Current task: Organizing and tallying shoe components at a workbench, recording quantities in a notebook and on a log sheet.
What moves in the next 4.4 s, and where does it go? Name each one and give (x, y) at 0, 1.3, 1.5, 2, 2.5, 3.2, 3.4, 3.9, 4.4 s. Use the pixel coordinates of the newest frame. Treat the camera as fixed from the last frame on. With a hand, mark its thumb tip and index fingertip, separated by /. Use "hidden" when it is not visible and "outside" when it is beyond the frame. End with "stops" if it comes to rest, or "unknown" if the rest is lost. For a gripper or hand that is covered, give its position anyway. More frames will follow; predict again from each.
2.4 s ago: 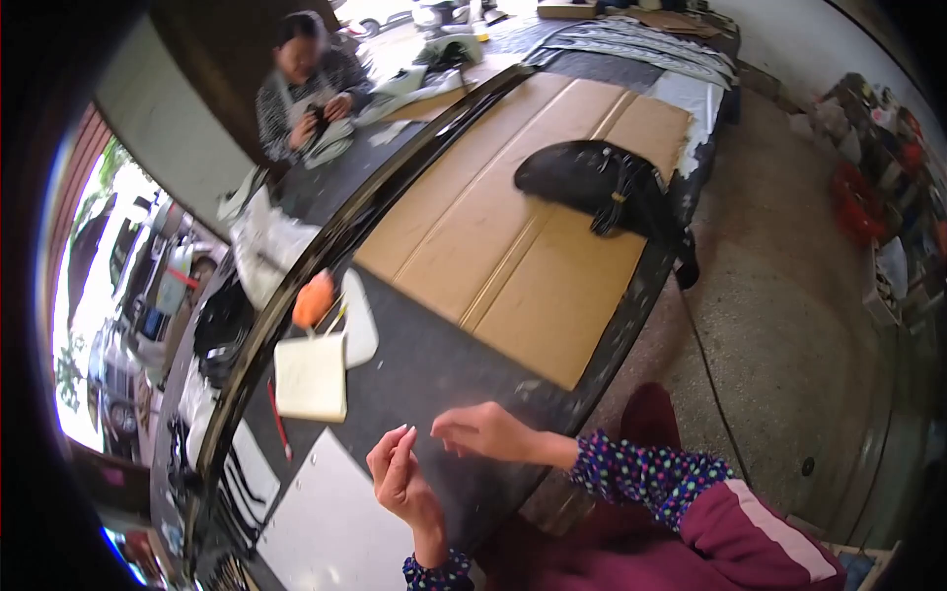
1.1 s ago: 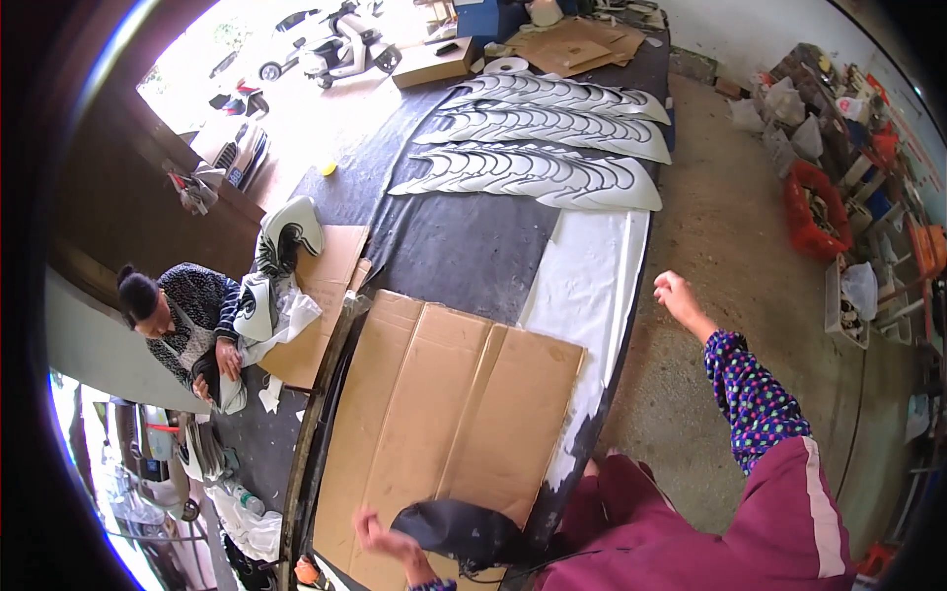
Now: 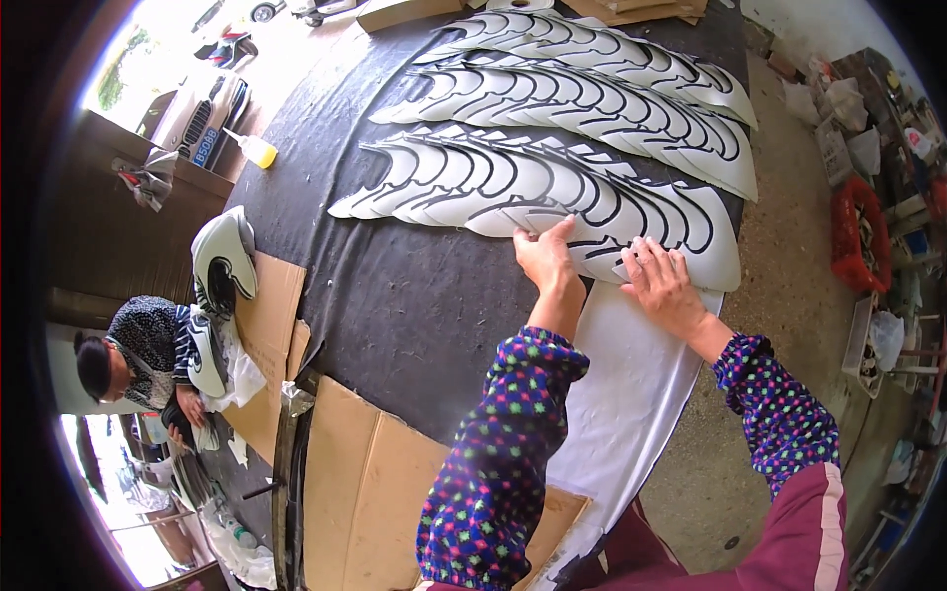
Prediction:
stack of white shoe uppers with black trim: (636, 222) outside outside outside stops
stack of white shoe uppers with black trim: (459, 180) (459, 180) (459, 180) (459, 180) (459, 180) (478, 193) (482, 192) (336, 298) outside
left hand: (570, 217)/(540, 214) outside outside outside (333, 426)/(332, 404) (397, 205)/(388, 204) (415, 201)/(380, 197) (305, 338)/(272, 324) outside
right hand: (624, 287)/(627, 248) outside outside outside (469, 341)/(472, 304) (475, 235)/(464, 211) (482, 231)/(473, 207) (394, 380)/(349, 356) outside

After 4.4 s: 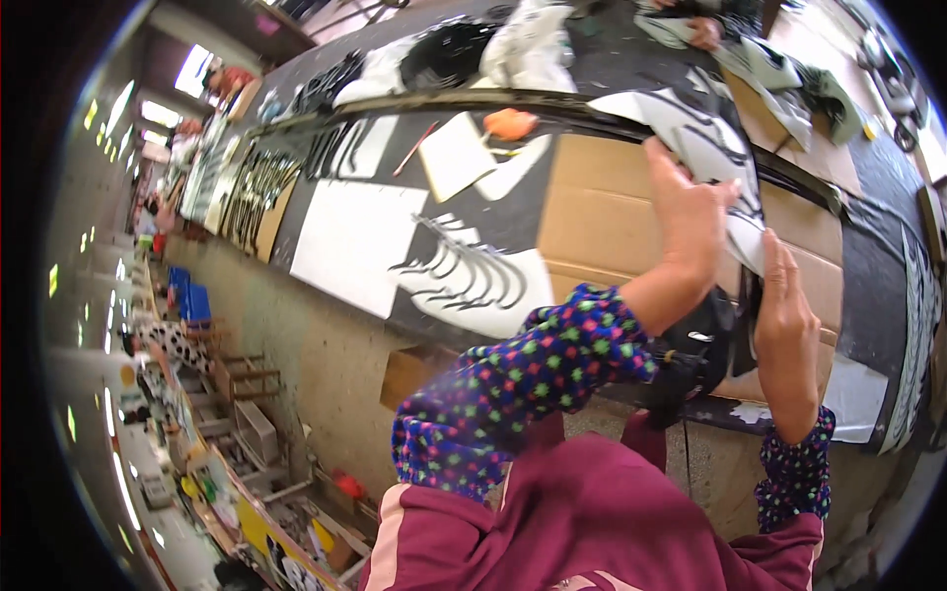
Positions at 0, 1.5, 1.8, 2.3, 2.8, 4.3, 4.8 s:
stack of white shoe uppers with black trim: (707, 155) (626, 214) (617, 209) (605, 222) stops
glossy black shoe upper with white backing: hidden hidden hidden hidden hidden (488, 295) (385, 270)
left hand: (737, 182)/(691, 133) (556, 182)/(559, 167) (440, 207)/(455, 192) (354, 260)/(356, 257) (347, 270)/(348, 266) (349, 182)/(351, 174) (338, 243)/(337, 243)
right hand: (775, 287)/(776, 226) (551, 239)/(558, 218) (521, 244)/(528, 230) (477, 283)/(493, 280) (480, 269)/(484, 258) (496, 255)/(501, 252) (385, 271)/(391, 264)

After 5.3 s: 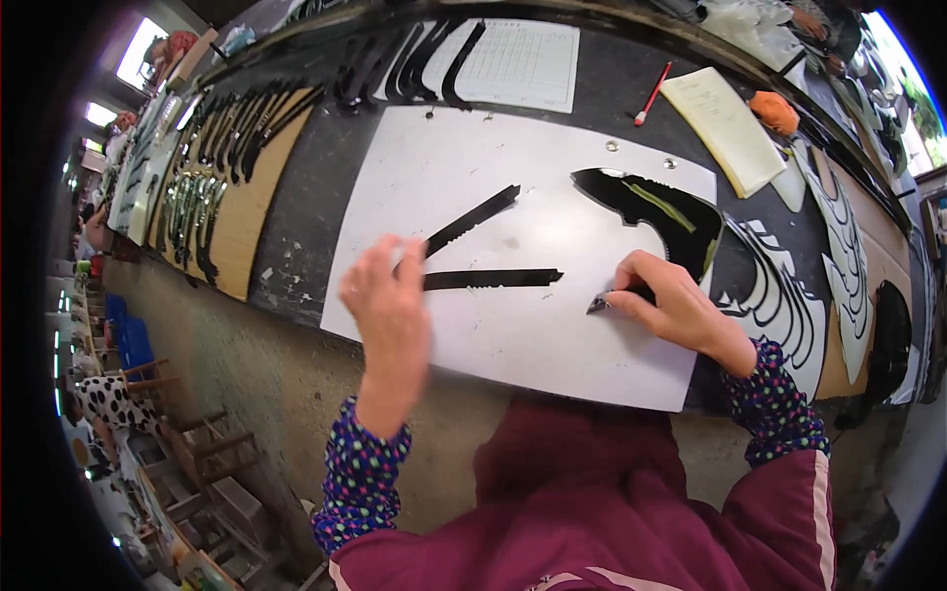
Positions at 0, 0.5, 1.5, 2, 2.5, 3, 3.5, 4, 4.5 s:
curved black trim strip: (466, 279) (472, 268) (481, 263) (481, 260) (482, 259) (481, 263) (481, 261) (483, 259) (483, 252)
glossy black shoe upper with white backing: (678, 222) (643, 198) (619, 179) (616, 174) (611, 169) (615, 177) (626, 180) (628, 179) (627, 168)
left hand: (422, 274)/(421, 250) (517, 284)/(526, 263) (520, 275)/(534, 250) (521, 267)/(531, 251) (522, 262)/(531, 247) (519, 266)/(532, 250) (519, 268)/(532, 250) (519, 267)/(532, 248) (528, 260)/(540, 243)
right hand: (617, 304)/(628, 283) (606, 285)/(610, 272) (591, 272)/(584, 253) (589, 260)/(587, 249) (582, 251)/(581, 243) (590, 269)/(583, 251) (600, 271)/(588, 248) (607, 267)/(598, 247) (596, 260)/(586, 238)

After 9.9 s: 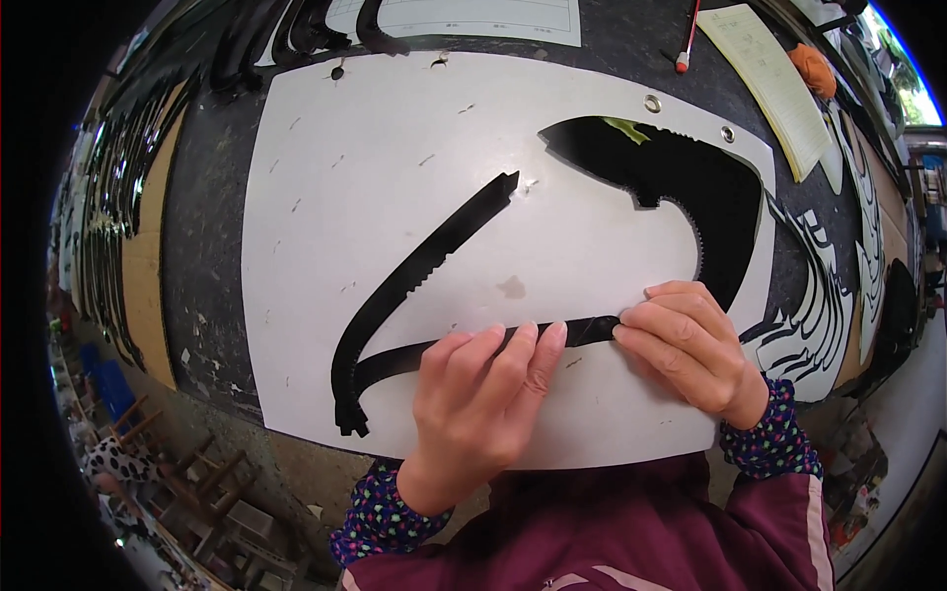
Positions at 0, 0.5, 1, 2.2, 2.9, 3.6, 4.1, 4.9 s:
curved black trim strip: (451, 349) (465, 340) (467, 339) (465, 354) (418, 406) (400, 434) (447, 415) hidden
curved black trim strip: (408, 273) (408, 273) (408, 273) (408, 273) (408, 273) (370, 300) (360, 306) (411, 296)
glossy black shoe upper with white backing: (703, 180) (720, 174) (727, 177) (719, 199) (744, 271) (747, 284) (714, 269) hidden
left hand: (534, 357)/(551, 330) (539, 352)/(559, 322) (540, 353)/(561, 321) (525, 374)/(585, 330) (492, 417)/(527, 383) (464, 429)/(477, 403) (390, 451)/(360, 419) (400, 392)/(385, 352)
right hand: (636, 347)/(630, 323) (649, 347)/(640, 317) (650, 345)/(647, 318) (638, 349)/(636, 333) (657, 351)/(640, 336) (489, 307)/(467, 248) (742, 266)/(777, 201) unknown

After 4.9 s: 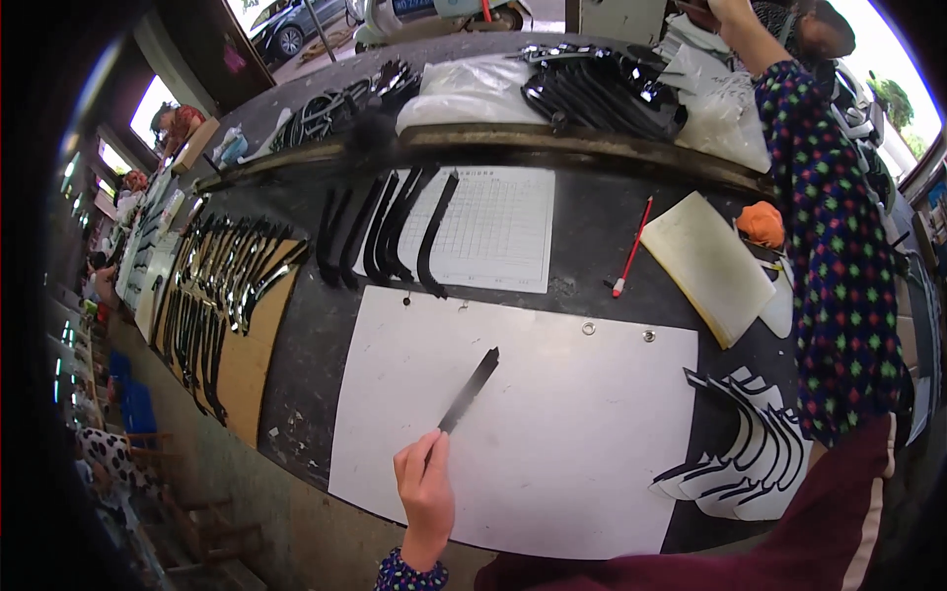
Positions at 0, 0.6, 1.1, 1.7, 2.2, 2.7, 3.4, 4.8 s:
curved black trim strip: (447, 423) (480, 442) (478, 425) (463, 461) (476, 466) (482, 476) hidden (480, 479)
glossy black shoe upper with white backing: hidden hidden (789, 463) (805, 487) (603, 438) (600, 414) stops
left hand: (435, 456)/(434, 437) (489, 470)/(506, 455) (562, 473)/(579, 455) (526, 513)/(536, 503) (516, 504)/(525, 494) (519, 493)/(530, 482) unknown
right hand: outside (743, 368)/(751, 358) (787, 444)/(797, 420) (827, 463)/(837, 449) (595, 494)/(601, 472) (569, 479)/(572, 476) (565, 470)/(570, 469) (568, 470)/(571, 469)

